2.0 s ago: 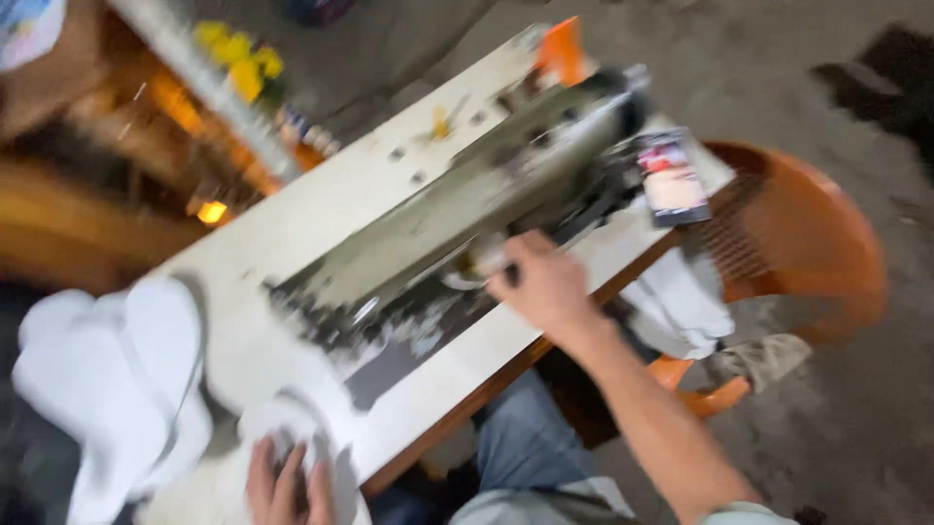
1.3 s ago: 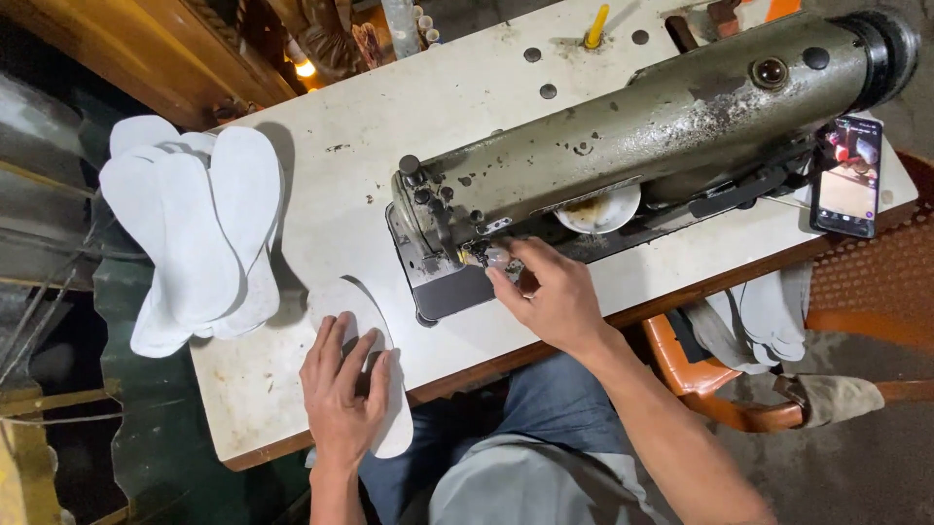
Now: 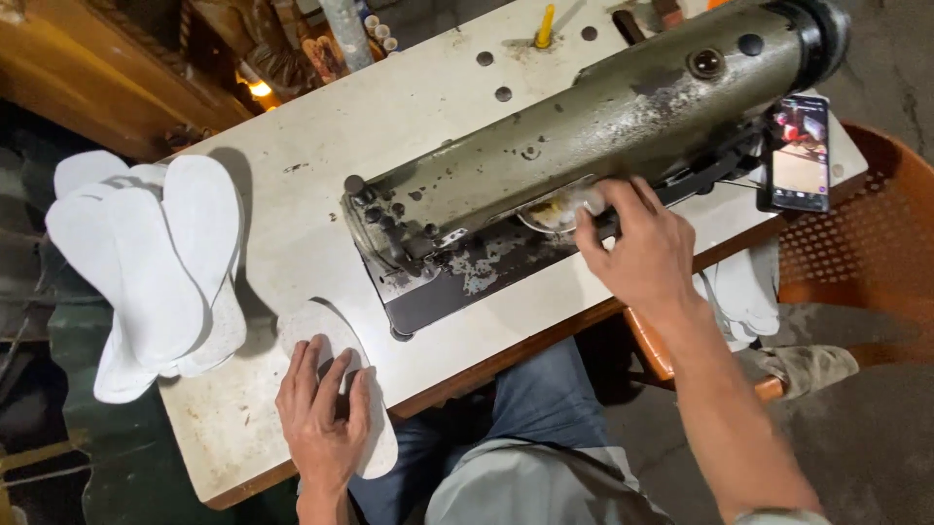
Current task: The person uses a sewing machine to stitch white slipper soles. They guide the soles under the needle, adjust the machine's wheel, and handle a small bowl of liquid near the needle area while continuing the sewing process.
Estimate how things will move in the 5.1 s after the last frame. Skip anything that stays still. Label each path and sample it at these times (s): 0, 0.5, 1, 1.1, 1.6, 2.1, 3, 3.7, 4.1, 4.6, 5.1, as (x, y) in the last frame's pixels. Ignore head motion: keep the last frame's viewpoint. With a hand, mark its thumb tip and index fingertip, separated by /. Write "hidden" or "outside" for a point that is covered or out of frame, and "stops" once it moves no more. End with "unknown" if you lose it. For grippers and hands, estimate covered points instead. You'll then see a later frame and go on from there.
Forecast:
small clear applicator with yellow tip: (576, 206) (574, 209) (574, 209) (573, 209) (559, 217) (450, 268) (460, 272) (606, 200) (579, 206) (578, 206) (476, 256)
right hand: (582, 213)/(598, 206) (572, 212)/(591, 212) (577, 211)/(593, 212) (575, 211)/(593, 214) (564, 226)/(574, 213) (452, 282)/(467, 276) (453, 276)/(464, 267) (601, 219)/(612, 196) (582, 212)/(591, 205) (584, 211)/(592, 202) (477, 273)/(488, 254)

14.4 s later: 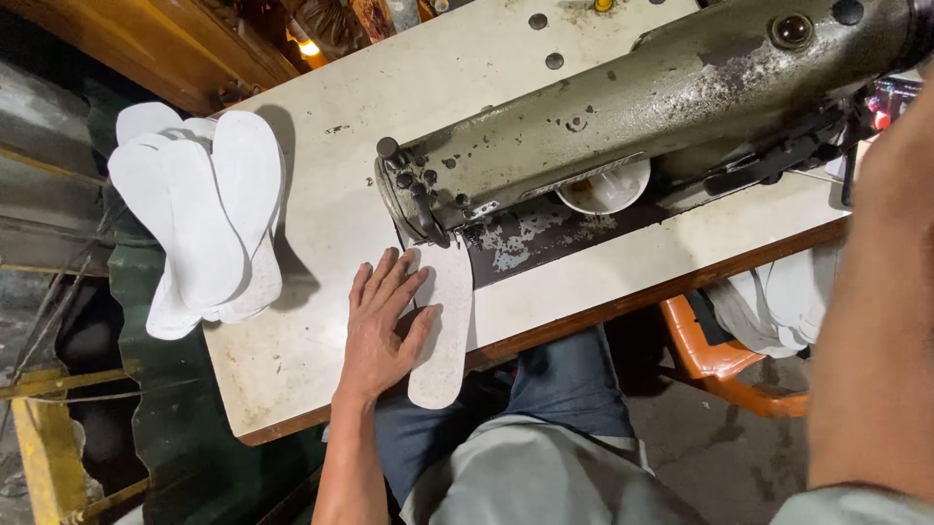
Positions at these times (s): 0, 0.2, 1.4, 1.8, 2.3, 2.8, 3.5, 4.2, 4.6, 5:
white slipper sole: (441, 314) (443, 313) (444, 283) (445, 285) (446, 276) (446, 268) (444, 259) (447, 253) (443, 239) (437, 229)
left hand: (434, 309)/(428, 271) (434, 307)/(429, 271) (455, 376)/(434, 309) (460, 375)/(437, 307) (468, 364)/(441, 298) (473, 353)/(440, 290) (473, 335)/(438, 275) (481, 324)/(435, 264) (472, 323)/(427, 247) (472, 315)/(424, 236)

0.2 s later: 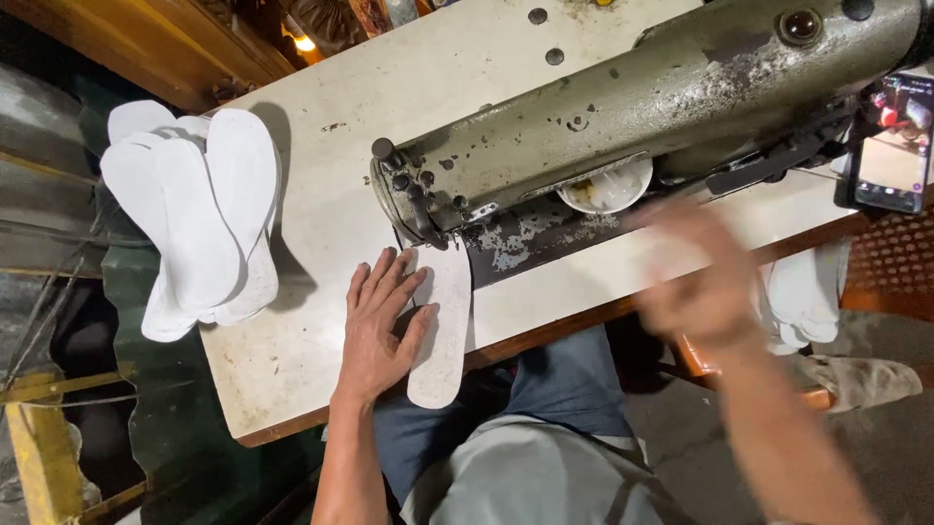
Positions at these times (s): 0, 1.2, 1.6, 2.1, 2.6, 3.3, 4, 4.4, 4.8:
white slipper sole: (441, 314) (441, 283) (442, 285) (444, 276) (443, 268) (442, 259) (445, 253) (440, 239) (435, 228)
left hand: (431, 308)/(426, 271) (453, 377)/(431, 310) (458, 376)/(435, 307) (466, 365)/(439, 299) (471, 354)/(438, 291) (471, 336)/(436, 275) (479, 325)/(432, 264) (470, 323)/(424, 246) (470, 315)/(422, 235)
right hand: (654, 259)/(646, 224) (476, 303)/(468, 253) (476, 306)/(468, 260) (472, 303)/(466, 260) (476, 300)/(466, 260) (477, 301)/(467, 271) (471, 309)/(465, 269) (472, 303)/(466, 266) (471, 293)/(464, 261)

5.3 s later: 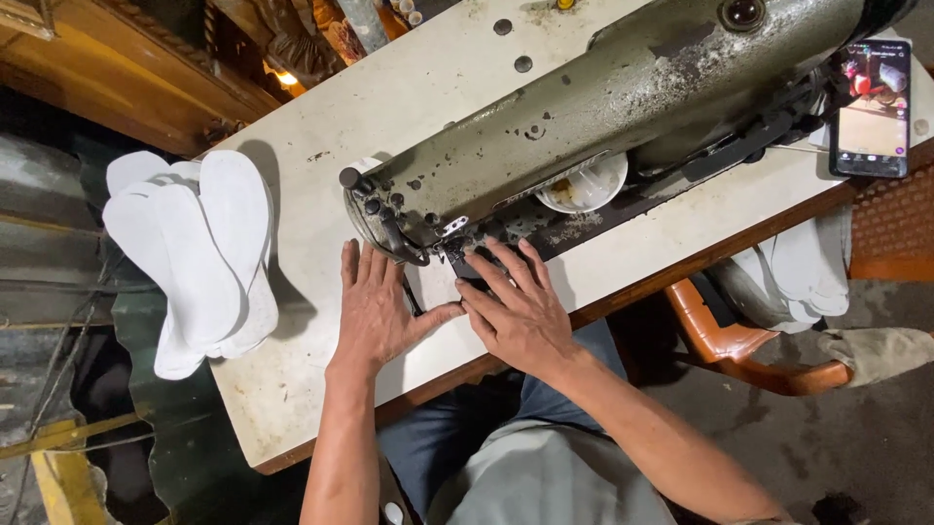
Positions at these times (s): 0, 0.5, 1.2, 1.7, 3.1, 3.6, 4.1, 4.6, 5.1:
white slipper sole: (412, 236) (404, 229) (390, 217) (376, 216) (385, 325) (450, 331) (457, 315) (449, 297) (437, 277)
left hand: (462, 314)/(406, 236) (454, 301)/(398, 226) (454, 283)/(401, 214) (442, 276)/(389, 213) (439, 358)/(390, 318) (495, 426)/(476, 393) (505, 385)/(483, 352) (489, 370)/(457, 324) (472, 358)/(443, 313)
right hand: (464, 301)/(455, 287) (469, 304)/(454, 284) (470, 303)/(449, 271) (469, 300)/(445, 267) (473, 307)/(450, 268) (482, 300)/(462, 280) (497, 297)/(470, 289) (493, 292)/(469, 285) (486, 294)/(467, 286)

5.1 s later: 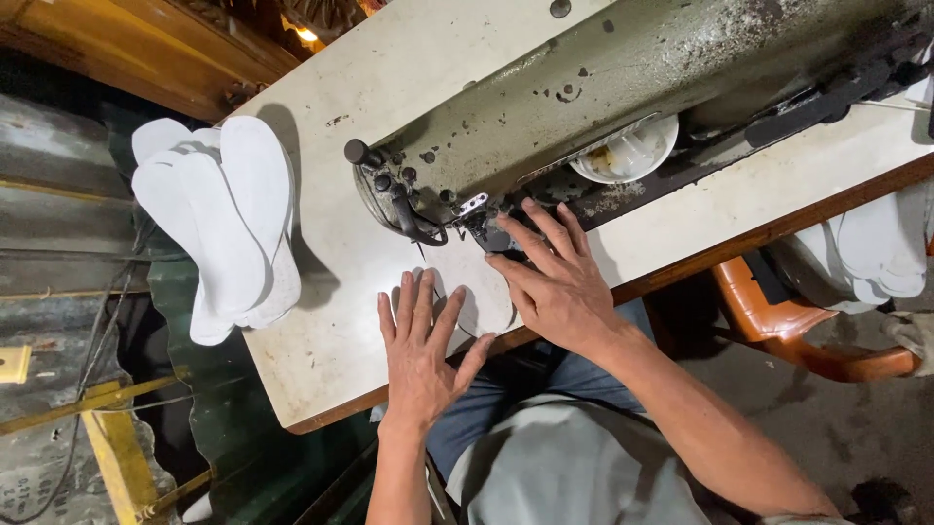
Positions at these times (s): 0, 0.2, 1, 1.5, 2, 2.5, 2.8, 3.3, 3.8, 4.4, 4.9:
white slipper sole: (457, 251) (453, 243) (440, 213) (430, 194) (414, 181) (395, 186) (373, 213) (365, 274) (411, 298) (441, 306) (449, 303)
left hand: (492, 336)/(463, 289) (485, 328)/(458, 282) (461, 301)/(438, 255) (448, 285)/(429, 240) (451, 273)/(423, 232) (451, 266)/(419, 226) (459, 279)/(418, 240) (468, 299)/(433, 265) (465, 325)/(431, 293) (458, 378)/(436, 357) (455, 379)/(440, 360)
right hand: (509, 271)/(488, 262) (509, 271)/(489, 262) (491, 287)/(481, 269) (479, 297)/(472, 261) (465, 291)/(469, 253) (466, 288)/(467, 246) (469, 283)/(468, 246) (470, 279)/(470, 246) (476, 278)/(471, 244) (483, 275)/(474, 243) (484, 277)/(474, 246)

